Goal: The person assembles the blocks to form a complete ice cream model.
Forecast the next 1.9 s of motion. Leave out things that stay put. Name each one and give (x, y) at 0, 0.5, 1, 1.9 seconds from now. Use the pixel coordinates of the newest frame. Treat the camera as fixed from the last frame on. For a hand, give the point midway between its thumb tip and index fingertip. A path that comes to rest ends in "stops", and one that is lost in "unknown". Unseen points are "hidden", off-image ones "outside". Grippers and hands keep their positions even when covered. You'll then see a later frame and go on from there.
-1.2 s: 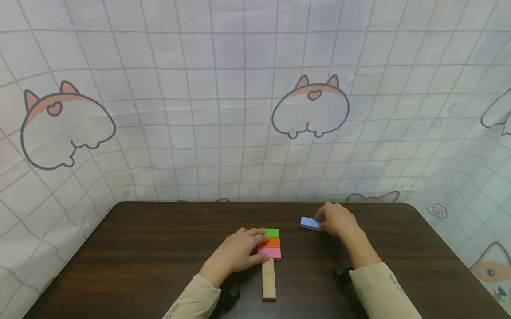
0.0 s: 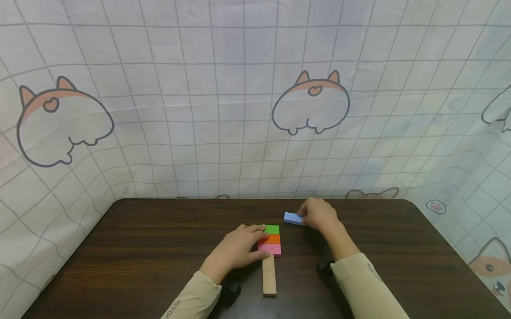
light blue rectangular block: (295, 218) (285, 220) (279, 220) (273, 220)
right hand: (298, 216) (289, 216) (283, 217) (277, 219)

